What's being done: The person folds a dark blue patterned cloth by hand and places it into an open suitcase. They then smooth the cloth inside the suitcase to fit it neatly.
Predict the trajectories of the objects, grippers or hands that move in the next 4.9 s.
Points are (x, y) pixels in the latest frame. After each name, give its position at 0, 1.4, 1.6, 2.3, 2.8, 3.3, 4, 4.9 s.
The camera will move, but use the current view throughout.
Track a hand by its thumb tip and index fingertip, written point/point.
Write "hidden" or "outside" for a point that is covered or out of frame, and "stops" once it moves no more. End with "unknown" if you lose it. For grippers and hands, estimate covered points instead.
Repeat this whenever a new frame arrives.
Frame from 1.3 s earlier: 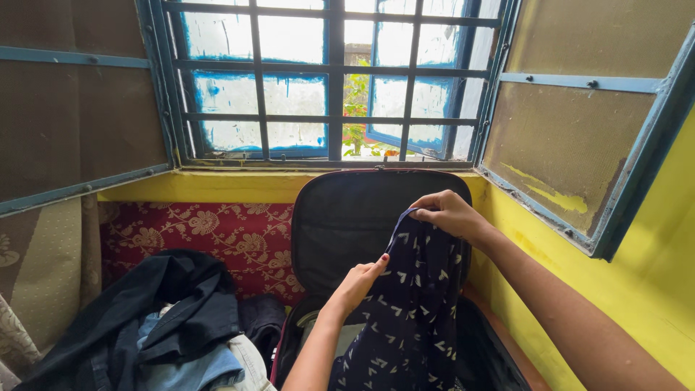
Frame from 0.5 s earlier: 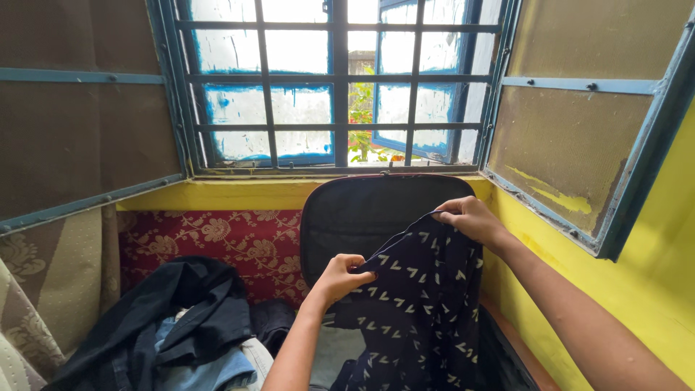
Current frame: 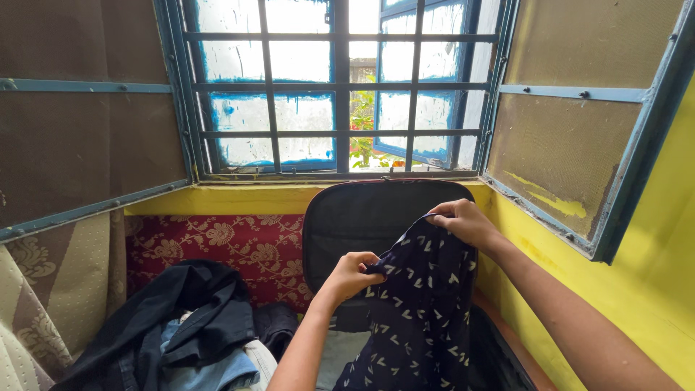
dark blue patterned cloth: (419, 306) (418, 309) (418, 307) (387, 290) (368, 271) (375, 266) (388, 263) (386, 276)
left hand: (382, 279)/(381, 267) (364, 270)/(367, 257) (364, 276)/(359, 264) (239, 208)/(236, 207) (197, 176)/(197, 179) (207, 180)/(207, 178) (246, 212)/(248, 203) (376, 205)/(373, 208)
right hand: (432, 220)/(427, 218) (444, 217)/(438, 214) (441, 217)/(440, 214) (487, 203)/(493, 212) (487, 209)/(479, 199) (497, 194)/(491, 186) (534, 176)/(537, 162) (382, 207)/(389, 201)

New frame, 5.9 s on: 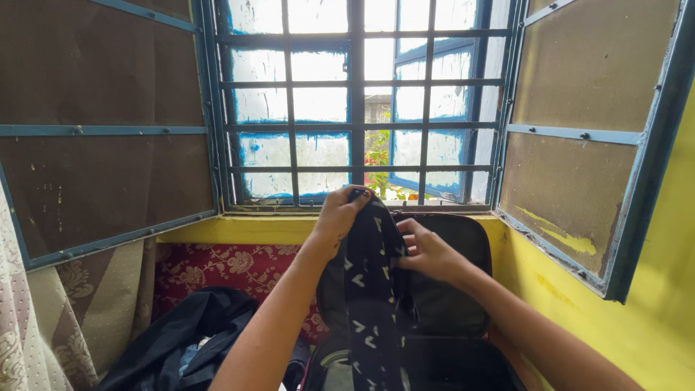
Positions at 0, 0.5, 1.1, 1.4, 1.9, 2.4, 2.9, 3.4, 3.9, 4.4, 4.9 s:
dark blue patterned cloth: (375, 293) (382, 283) (435, 115) (383, 120) (427, 163) (445, 252) (445, 308) (453, 346) (443, 358) (386, 302) (376, 269)
left hand: (369, 193)/(376, 193) (333, 206)/(333, 202) outside outside (352, 33)/(348, 32) (429, 156)/(427, 150) (430, 195)/(423, 183) (443, 256)/(406, 220) (415, 375)/(413, 362) (323, 248)/(317, 243) (287, 266)/(296, 259)
right hand: (393, 262)/(390, 233) (453, 226)/(444, 223) outside outside (530, 35)/(527, 26) (475, 169)/(488, 175) (427, 211)/(427, 206) (428, 221)/(434, 209) (441, 221)/(446, 211) (463, 192)/(471, 185) (431, 134)/(439, 127)

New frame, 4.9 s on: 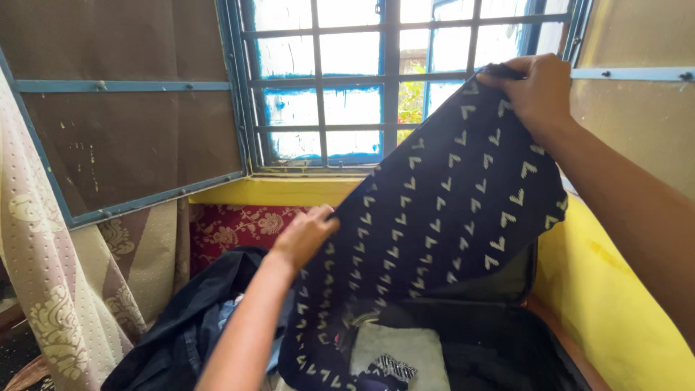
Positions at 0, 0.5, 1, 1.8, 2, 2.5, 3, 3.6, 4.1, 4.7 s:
dark blue patterned cloth: (413, 234) (450, 285) (456, 295) (355, 93) (304, 136) (349, 206) (398, 265) (432, 283) (457, 386) (467, 358)
left hand: (318, 230)/(327, 223) (373, 276)/(382, 264) (370, 284)/(370, 262) (154, 15)/(147, 12) (134, 53)/(135, 48) (234, 160)/(230, 156) (329, 223)/(330, 219) (390, 257)/(390, 252) (407, 379)/(408, 374) (421, 359)/(422, 354)
right hand: (483, 79)/(493, 70) (543, 153)/(547, 150) (597, 173)/(603, 168) (536, 35)/(549, 26) (502, 50)/(514, 43) (517, 118)/(527, 113) (576, 241)/(589, 246) (628, 277)/(638, 278) outside (429, 376)/(430, 352)

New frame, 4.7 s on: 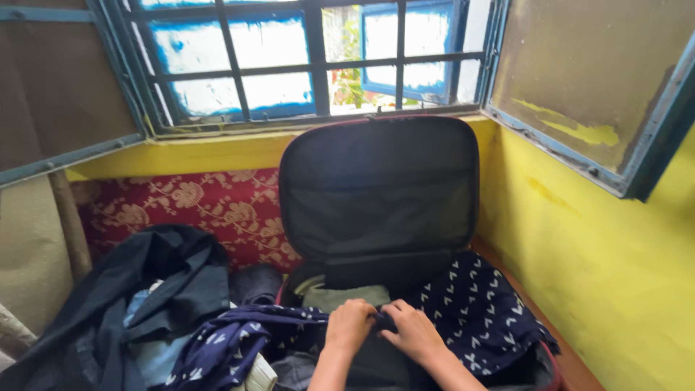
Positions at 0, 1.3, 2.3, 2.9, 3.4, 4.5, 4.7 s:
dark blue patterned cloth: (418, 310) (356, 319) (341, 310) (328, 263) (328, 319) (309, 321) (313, 321)
left hand: (373, 318)/(374, 313) (251, 324)/(258, 319) (159, 305)/(159, 306) (177, 181)/(174, 160) (126, 349)/(121, 343) (152, 345)/(147, 344) (171, 315)/(161, 312)
right hand: (382, 333)/(382, 310) (415, 294)/(403, 285) (416, 265)/(405, 258) (385, 255)/(382, 248) (367, 345)/(360, 346) (325, 314)/(320, 309) (335, 338)/(328, 326)

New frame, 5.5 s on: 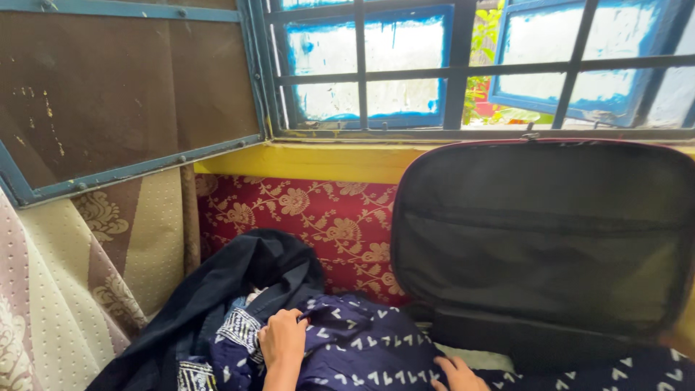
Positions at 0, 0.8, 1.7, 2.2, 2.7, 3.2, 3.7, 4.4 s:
dark blue patterned cloth: (407, 353) (398, 368) (412, 382) outside outside outside outside outside
left hand: (309, 319)/(299, 313) (297, 341)/(292, 332) (273, 370)/(275, 368) outside outside outside outside outside
right hand: (430, 383)/(433, 356) outside/(376, 386) outside outside outside outside outside outside

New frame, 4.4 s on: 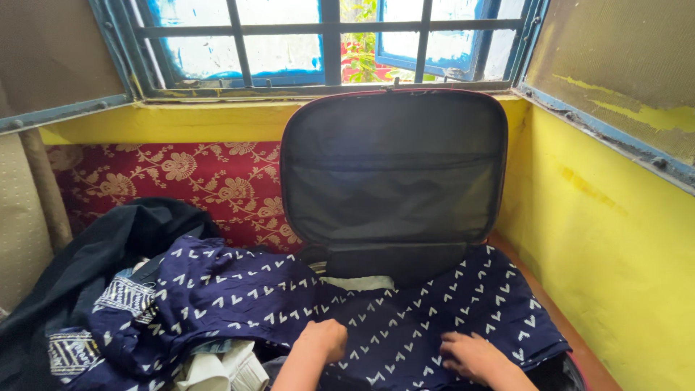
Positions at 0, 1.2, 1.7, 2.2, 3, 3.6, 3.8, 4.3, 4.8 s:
dark blue patterned cloth: (342, 315) (341, 310) (340, 317) (329, 315) (319, 310) (287, 307) (280, 300) (264, 303) (274, 324)
left hand: (334, 352)/(336, 350) (379, 339)/(371, 305) (381, 341)/(368, 308) (376, 343)/(362, 314) (303, 314)/(296, 284) (168, 307)/(150, 287) (134, 325)/(120, 309) (122, 283)/(127, 279) (143, 301)/(147, 289)
right hand: (445, 361)/(441, 349) (410, 298)/(416, 293) (376, 331)/(379, 307) (381, 326)/(390, 300) (370, 339)/(374, 320) (267, 302)/(274, 266) (235, 325)/(237, 286) (185, 258)/(183, 261) (229, 260)/(224, 255)

